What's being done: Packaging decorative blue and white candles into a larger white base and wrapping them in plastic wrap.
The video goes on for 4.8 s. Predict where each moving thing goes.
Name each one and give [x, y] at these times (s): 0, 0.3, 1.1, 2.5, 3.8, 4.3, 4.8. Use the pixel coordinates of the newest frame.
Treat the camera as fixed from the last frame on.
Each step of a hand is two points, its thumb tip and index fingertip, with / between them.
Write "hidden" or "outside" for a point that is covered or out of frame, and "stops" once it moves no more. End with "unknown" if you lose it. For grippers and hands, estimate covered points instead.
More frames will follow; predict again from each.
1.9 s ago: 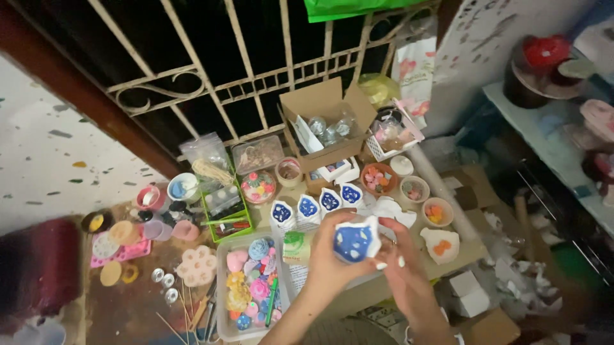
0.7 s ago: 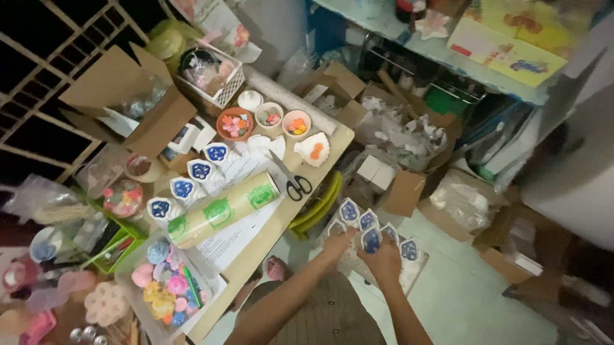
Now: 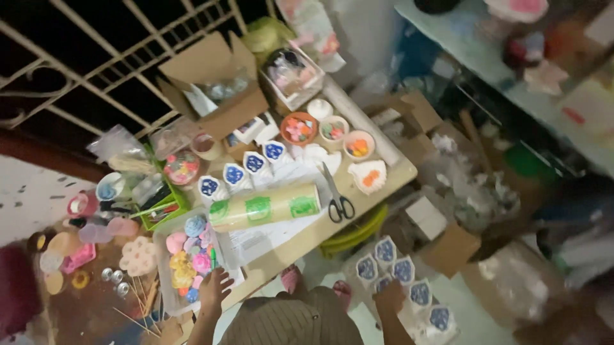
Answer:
roll of plastic wrap with green labels: [265, 207] [265, 207] [290, 228] [283, 235] [273, 245] [266, 237] [268, 221]
left hand: [217, 267]/[224, 267] [203, 249]/[205, 246] [221, 222]/[223, 214] [219, 234]/[219, 229] [195, 265]/[198, 261] [180, 289]/[180, 285] [186, 195]/[187, 195]
right hand: [373, 278]/[390, 269] [342, 223]/[346, 219] [328, 209]/[337, 205] [301, 217]/[306, 211] [307, 249]/[301, 246] [301, 268]/[294, 267] [292, 149]/[293, 156]

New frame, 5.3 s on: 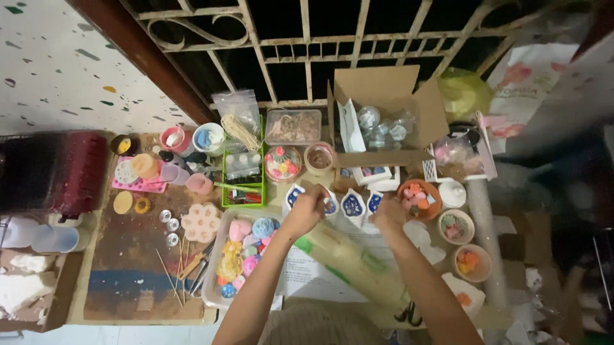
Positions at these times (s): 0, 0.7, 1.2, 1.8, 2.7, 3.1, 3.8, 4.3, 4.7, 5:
blue and white shell candle: [375, 204] [375, 223] [370, 253] [358, 253] [391, 280] [364, 251] [351, 256] [346, 257] [348, 264] [346, 265]
roll of plastic wrap with green labels: [351, 264] [349, 278] stops
left hand: [324, 202]/[325, 199] [327, 219]/[335, 214] [353, 248]/[353, 236] [347, 244]/[345, 248] [320, 246]/[317, 248] [318, 286]/[324, 282] [336, 263]/[341, 259] [345, 236]/[348, 235] [355, 233]/[357, 231] [358, 247]/[360, 246]
right hand: [373, 219]/[391, 193] [364, 236]/[389, 213] [355, 262]/[387, 239] [384, 245]/[369, 262] [419, 272]/[377, 270] [380, 253]/[374, 260] [363, 264]/[356, 249] [358, 266]/[351, 255] [365, 269]/[362, 265] [365, 269]/[360, 267]

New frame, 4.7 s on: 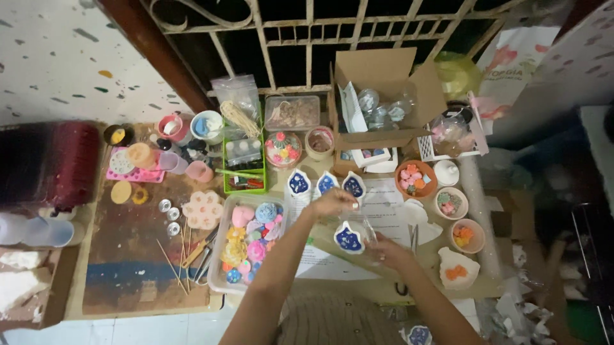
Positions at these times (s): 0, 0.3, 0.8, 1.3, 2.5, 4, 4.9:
blue and white shell candle: [350, 238] [348, 240] [349, 231] [346, 231] [349, 222] [349, 235] [348, 235]
left hand: [356, 209]/[357, 207] [359, 222]/[360, 222] [352, 222]/[360, 221] [349, 225]/[357, 226] [351, 203]/[353, 212] [349, 222]/[362, 211] [349, 220]/[354, 222]
right hand: [367, 242]/[363, 239] [367, 243]/[361, 242] [366, 233]/[360, 220] [364, 233]/[358, 217] [382, 222]/[379, 214] [373, 214]/[367, 218] [364, 227]/[362, 223]

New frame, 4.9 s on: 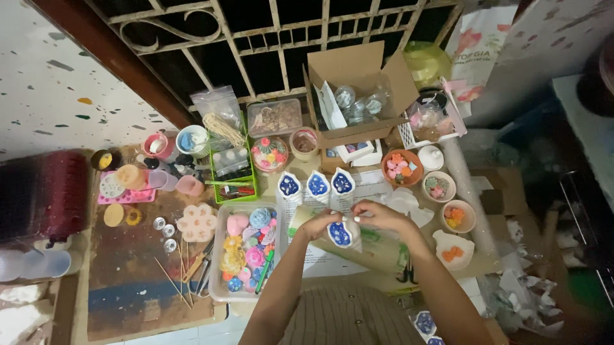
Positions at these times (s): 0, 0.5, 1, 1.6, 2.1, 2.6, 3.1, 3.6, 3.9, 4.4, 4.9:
blue and white shell candle: [342, 232] [343, 234] [343, 234] [345, 233] [343, 230] [337, 220] [339, 218] [340, 219] [338, 213] [337, 209] [337, 203]
black-handled scissors: [408, 261] [408, 261] [408, 261] [408, 261] [408, 261] [408, 261] [431, 291] [403, 261] [409, 273] [389, 263] [366, 256]
left hand: [342, 217]/[347, 218] [340, 222]/[346, 216] [340, 225]/[347, 217] [342, 224]/[349, 215] [342, 220]/[349, 204] [336, 202]/[339, 207] [342, 199]/[346, 207] [341, 199]/[345, 205] [336, 193]/[342, 198] [334, 187]/[339, 193] [329, 182]/[338, 189]
right hand: [356, 221]/[355, 218] [359, 218]/[355, 215] [360, 210]/[357, 208] [355, 211]/[356, 215] [351, 220]/[347, 220] [404, 255]/[412, 257] [432, 286]/[428, 283] [422, 280]/[425, 250] [431, 286]/[430, 263] [402, 276]/[407, 257] [373, 266]/[379, 247]

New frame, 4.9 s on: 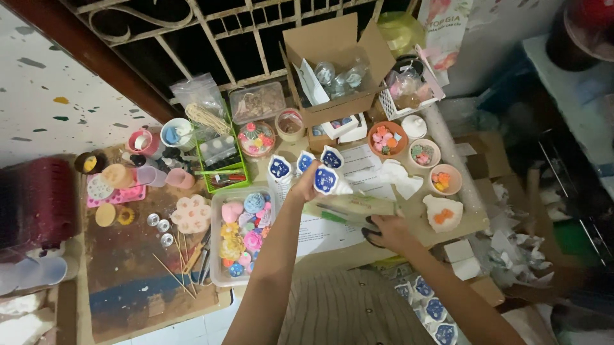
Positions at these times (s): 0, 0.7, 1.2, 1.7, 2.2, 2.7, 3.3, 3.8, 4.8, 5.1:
blue and white shell candle: [329, 181] [312, 150] [341, 145] [348, 150] [333, 182] [322, 187] [322, 210] [317, 203] [321, 207] [317, 200]
black-handled scissors: [363, 223] [378, 221] [404, 219] [407, 223] [410, 228] stops
left hand: [320, 162]/[329, 168] [289, 141]/[313, 138] [313, 139]/[338, 134] [324, 159]/[345, 145] [323, 185]/[328, 165] [304, 196]/[326, 171] [295, 218]/[333, 181] [280, 196]/[326, 173] [281, 187]/[335, 185] [281, 198]/[325, 176]
right hand: [370, 237]/[374, 218] [373, 231]/[386, 218] [404, 224]/[413, 223] [407, 186]/[381, 167] [359, 175]/[359, 159] [366, 188]/[366, 182] [350, 196]/[352, 189] [350, 192]/[353, 169] [360, 214]/[355, 219] [347, 247]/[346, 209]

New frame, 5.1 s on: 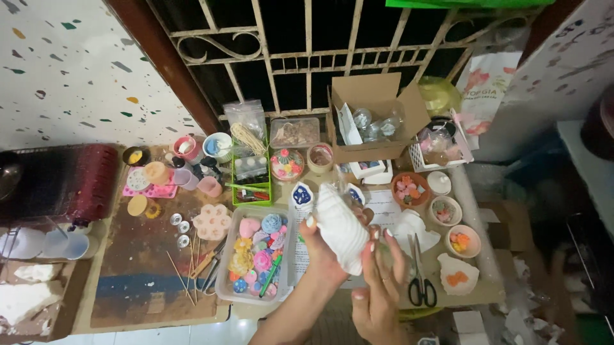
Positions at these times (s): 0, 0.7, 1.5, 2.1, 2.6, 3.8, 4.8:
blue and white shell candle: [342, 230] [350, 254] [361, 272] [360, 297] [345, 256] outside outside
left hand: [310, 221]/[353, 209] [340, 273]/[347, 217] [361, 305]/[363, 248] [370, 332]/[361, 271] [349, 290]/[353, 229] outside/[436, 320] [343, 276]/[342, 271]
right hand: [363, 279]/[368, 244] [379, 248]/[380, 244] [391, 253]/[376, 223] [387, 242]/[384, 240] [362, 233]/[346, 227] outside outside

